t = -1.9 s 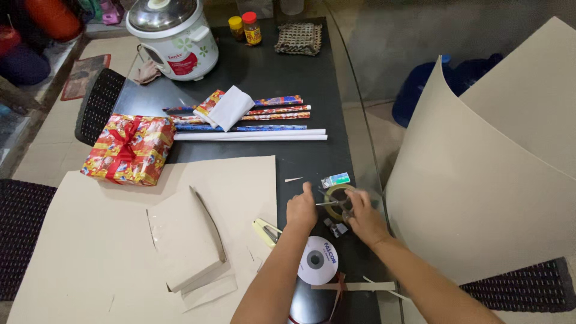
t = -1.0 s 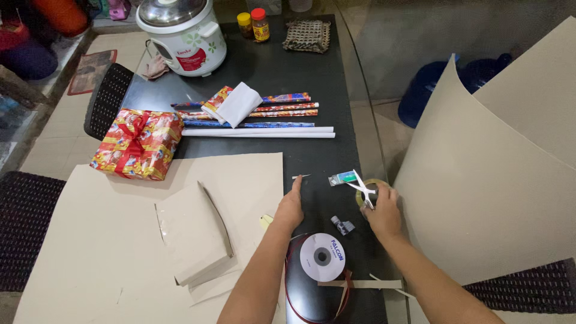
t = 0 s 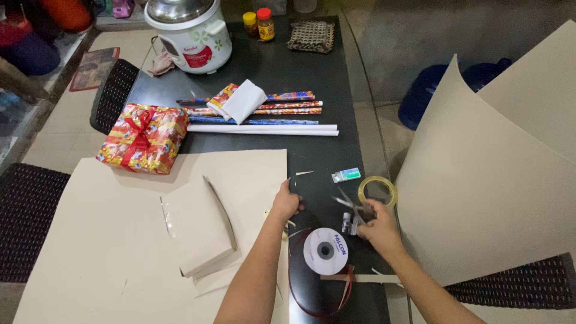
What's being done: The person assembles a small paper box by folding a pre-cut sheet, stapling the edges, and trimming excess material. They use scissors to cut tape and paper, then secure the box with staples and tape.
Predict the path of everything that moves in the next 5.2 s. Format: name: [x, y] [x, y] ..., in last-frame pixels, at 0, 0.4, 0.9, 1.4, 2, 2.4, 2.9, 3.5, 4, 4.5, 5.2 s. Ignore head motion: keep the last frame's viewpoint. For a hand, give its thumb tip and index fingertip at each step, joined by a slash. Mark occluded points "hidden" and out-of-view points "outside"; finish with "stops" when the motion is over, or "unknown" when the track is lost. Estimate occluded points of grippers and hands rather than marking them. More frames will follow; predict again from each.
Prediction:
scissors with clear handles: [353, 206] [320, 185] [318, 184] [295, 190] [248, 291] [207, 317] stops
piece of clear tape: hidden hidden hidden [279, 184] [229, 220] [216, 253] [215, 252] [246, 251] [235, 232] hidden hidden
left hand: [298, 198]/[289, 180] [297, 198]/[291, 181] [288, 193]/[275, 179] [285, 197]/[273, 183] [219, 223]/[229, 218] [203, 249]/[212, 250] [208, 252]/[217, 256] [212, 289]/[195, 252] [195, 269]/[178, 232] [167, 240]/[147, 212] [160, 225]/[140, 194]
right hand: [356, 226]/[361, 200] [320, 198]/[329, 183] [324, 196]/[332, 180] [315, 198]/[313, 175] [286, 287]/[295, 274] [251, 262]/[254, 255] [212, 247]/[210, 245] [246, 252]/[252, 242] [230, 251]/[234, 224] [195, 213]/[209, 187] [228, 280]/[215, 267]

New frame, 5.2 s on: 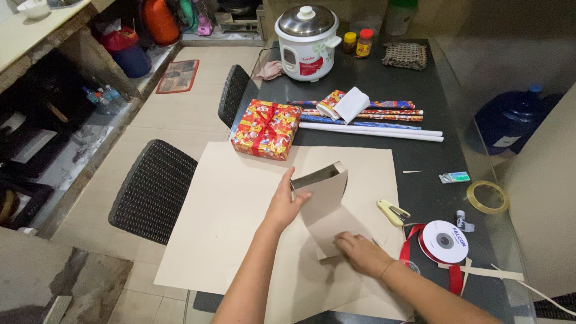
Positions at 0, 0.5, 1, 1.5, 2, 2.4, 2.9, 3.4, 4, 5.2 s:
beige paper box: [322, 196] [326, 206] [330, 205] stops
beige rectangular paper strip: [331, 251] [321, 169] [313, 180] [317, 182] [324, 183] [327, 185] [327, 186] [327, 187] [331, 188] [326, 187]
piece of clear tape: hidden hidden hidden hidden hidden hidden hidden [352, 167] [335, 161] [321, 176]
left hand: [310, 194]/[292, 167] [311, 204]/[299, 174] [312, 202]/[298, 169] [318, 196]/[295, 163] [314, 195]/[309, 175] [313, 196]/[303, 170] [313, 195]/[304, 175] [309, 191]/[299, 173] stops
right hand: [348, 256]/[337, 243] [331, 188]/[331, 164] [322, 188]/[316, 171] [326, 191]/[319, 169] [339, 179]/[337, 156] [346, 181]/[349, 162] [347, 185]/[347, 162] [345, 191]/[343, 164] [334, 163]/[334, 157] [324, 176]/[323, 172]

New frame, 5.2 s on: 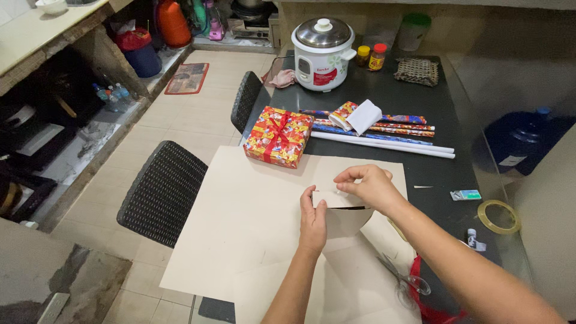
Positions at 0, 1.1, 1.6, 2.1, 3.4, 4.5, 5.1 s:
beige paper box: [345, 221] [346, 219] [347, 219] [345, 219] [345, 217] [351, 224] [362, 224]
beige rectangular paper strip: [341, 199] [344, 198] [344, 197] [344, 196] [345, 194] [353, 197] [358, 197]
left hand: [321, 201]/[314, 186] [322, 200]/[314, 186] [322, 200]/[315, 185] [321, 199]/[313, 185] [337, 206]/[334, 188] [338, 209]/[342, 188] [349, 207]/[343, 189]
right hand: [340, 188]/[339, 183] [340, 190]/[337, 191] [339, 191]/[336, 195] [345, 181]/[341, 185] [360, 204]/[350, 187] [363, 213]/[355, 183] [368, 208]/[359, 186]

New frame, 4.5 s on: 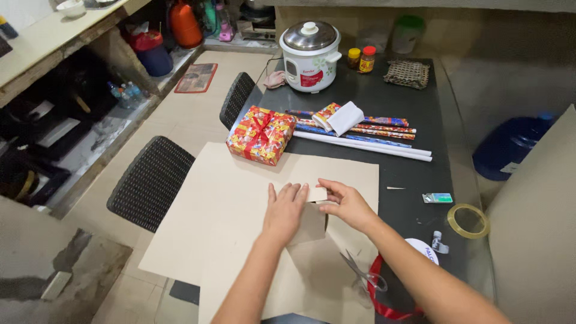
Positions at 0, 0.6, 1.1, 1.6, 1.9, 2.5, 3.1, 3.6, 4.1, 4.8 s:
scissors with clear handles: [361, 274] [361, 274] [361, 274] [361, 274] [361, 274] [361, 274] [362, 273] [360, 260] [357, 254] [349, 232]
left hand: [298, 205]/[304, 185] [309, 203]/[306, 186] [291, 210]/[275, 196] [302, 213]/[287, 195] [316, 206]/[304, 183] [309, 207]/[304, 186] [308, 207]/[305, 186] stops
right hand: [323, 210]/[319, 181] [327, 205]/[322, 184] [323, 205]/[314, 188] [327, 206]/[316, 189] [322, 201]/[313, 188] [320, 204]/[313, 187] [367, 281]/[374, 276] [363, 271]/[369, 266] [355, 272]/[364, 260] [357, 243]/[357, 232]

